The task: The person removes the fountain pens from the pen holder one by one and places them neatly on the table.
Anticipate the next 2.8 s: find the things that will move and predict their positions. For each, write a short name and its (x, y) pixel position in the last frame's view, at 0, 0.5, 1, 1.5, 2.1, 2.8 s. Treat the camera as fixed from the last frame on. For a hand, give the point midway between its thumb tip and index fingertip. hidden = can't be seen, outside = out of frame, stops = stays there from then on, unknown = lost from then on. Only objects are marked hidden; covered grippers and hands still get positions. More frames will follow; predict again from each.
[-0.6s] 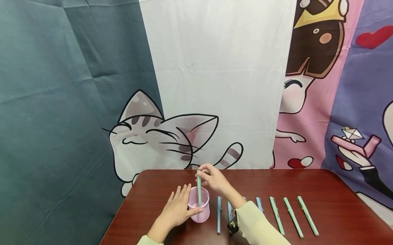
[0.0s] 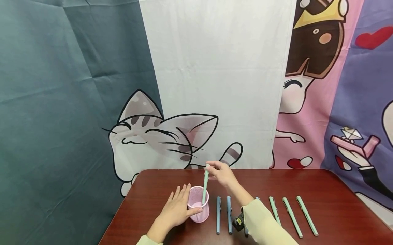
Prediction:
light green fountain pen: (205, 186) (214, 184) (225, 185) (246, 186) (274, 194) (301, 201)
right hand: (205, 167) (214, 164) (226, 166) (245, 171) (270, 177) (296, 186)

